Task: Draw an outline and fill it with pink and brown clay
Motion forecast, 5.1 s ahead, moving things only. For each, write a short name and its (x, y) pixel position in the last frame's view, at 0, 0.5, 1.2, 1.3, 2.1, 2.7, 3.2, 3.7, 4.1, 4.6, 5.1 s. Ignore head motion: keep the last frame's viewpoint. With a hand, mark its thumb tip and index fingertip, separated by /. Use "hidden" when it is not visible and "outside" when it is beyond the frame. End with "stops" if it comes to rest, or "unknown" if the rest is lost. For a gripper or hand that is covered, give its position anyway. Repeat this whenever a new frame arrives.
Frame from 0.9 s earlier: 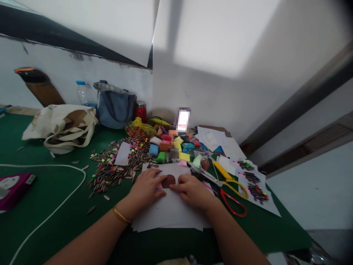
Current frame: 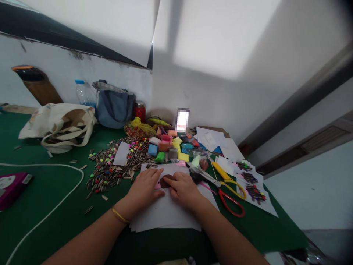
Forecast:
small clear packet of brown clay: hidden hidden (181, 170) (169, 175) (169, 181) (167, 181) (166, 180) (167, 183) (168, 183) (168, 182) (173, 179)
left hand: (161, 191)/(164, 170) (161, 192)/(164, 170) (163, 178)/(165, 173) (163, 177)/(164, 175) (165, 185)/(170, 179) (165, 183)/(166, 181) (166, 182)/(165, 184) (168, 184)/(164, 191) (167, 185)/(166, 186) (166, 183)/(168, 181) (160, 175)/(164, 172)
right hand: (171, 188)/(164, 179) (183, 173)/(182, 167) (183, 173)/(180, 169) (176, 179)/(172, 173) (171, 183)/(168, 182) (170, 182)/(167, 183) (170, 181)/(167, 181) (166, 189)/(166, 183) (170, 186)/(168, 185) (166, 186)/(169, 187) (171, 182)/(172, 181)

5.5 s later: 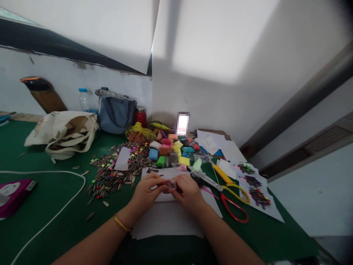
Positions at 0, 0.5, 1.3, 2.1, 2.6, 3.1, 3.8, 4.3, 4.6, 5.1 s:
small clear packet of brown clay: (172, 185) (169, 188) (174, 183) (181, 169) hidden hidden hidden hidden hidden hidden
left hand: (165, 185)/(168, 182) (166, 186)/(166, 188) (160, 177)/(163, 171) (163, 178)/(163, 178) (166, 183)/(165, 183) (168, 186)/(166, 192) (169, 187)/(167, 191) (166, 185)/(165, 184) (163, 198)/(164, 176) (162, 198)/(163, 181)
right hand: (170, 189)/(171, 185) (165, 194)/(167, 190) (172, 187)/(171, 182) (185, 178)/(181, 168) (166, 186)/(164, 186) (168, 188)/(166, 189) (167, 189)/(166, 189) (172, 184)/(170, 183) (175, 181)/(173, 179) (167, 181)/(164, 180)

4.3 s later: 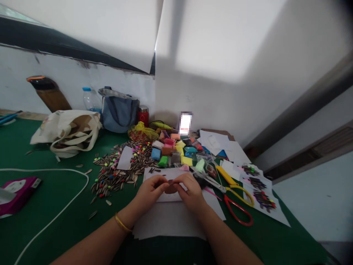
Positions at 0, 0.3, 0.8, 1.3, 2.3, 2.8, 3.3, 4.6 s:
left hand: (169, 185)/(168, 184) (165, 198)/(166, 176) (164, 198)/(165, 181) (161, 197)/(166, 183) (163, 198)/(167, 185) (165, 198)/(169, 183) (166, 198)/(167, 184) (163, 197)/(165, 182)
right hand: (175, 184)/(173, 183) (178, 181)/(175, 179) (169, 180)/(167, 180) (168, 181)/(165, 181) (175, 184)/(167, 179) (176, 186)/(169, 183) (175, 186)/(167, 182) (170, 189)/(164, 186)

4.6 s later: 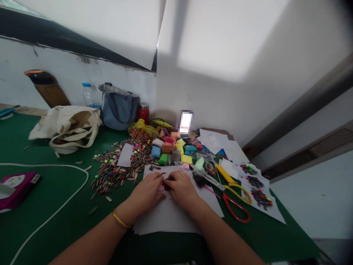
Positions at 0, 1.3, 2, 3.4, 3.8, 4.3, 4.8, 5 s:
right hand: (170, 187)/(164, 184) (174, 184)/(166, 178) (182, 179)/(173, 173) (177, 192)/(174, 180) (183, 187)/(174, 180) (203, 168)/(200, 165) (203, 169)/(201, 168) (203, 168)/(200, 169)

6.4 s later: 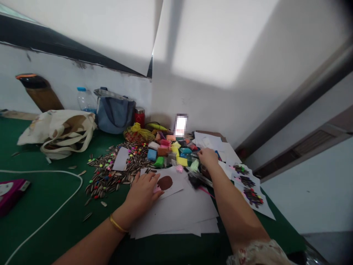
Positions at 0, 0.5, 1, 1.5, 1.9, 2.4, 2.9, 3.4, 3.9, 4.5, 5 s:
clear packet of dark gray-brown clay: (198, 153) (197, 156) (171, 177) (169, 180) (167, 183) (167, 184) (167, 182) (195, 164) hidden hidden hidden
clear packet of black clay: (194, 180) (194, 180) (194, 180) (194, 180) (194, 180) (194, 180) (194, 180) (194, 180) (193, 173) (172, 181) (170, 184)
left hand: (160, 190)/(162, 176) (161, 192)/(164, 179) (164, 187)/(166, 175) (164, 185)/(163, 180) (159, 183)/(163, 181) (163, 184)/(161, 179) (164, 184)/(160, 187) (160, 177)/(159, 178) (161, 178)/(160, 180) (165, 185)/(163, 183) (163, 183)/(162, 182)
right hand: (198, 154)/(199, 155) (199, 153)/(197, 159) (178, 170)/(180, 175) (166, 184)/(163, 180) (165, 187)/(163, 183) (166, 188)/(165, 186) (167, 188)/(165, 182) (193, 167)/(195, 158) (191, 175)/(194, 176) (171, 186)/(171, 183) (171, 190)/(169, 183)

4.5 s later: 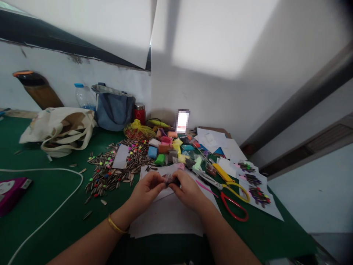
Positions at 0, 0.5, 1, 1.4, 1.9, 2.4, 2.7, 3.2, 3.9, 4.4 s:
clear packet of black clay: (173, 180) (170, 183) (169, 181) (170, 183) (169, 184) (169, 183) (168, 183) (169, 184) (167, 185) (166, 187)
right hand: (172, 185)/(172, 182) (172, 188)/(170, 182) (173, 186)/(169, 185) (169, 188)/(168, 180) (171, 188)/(167, 180) (171, 187)/(166, 179) (169, 188)/(163, 180) (169, 185)/(168, 181) (169, 182)/(165, 183) (168, 183)/(167, 188)

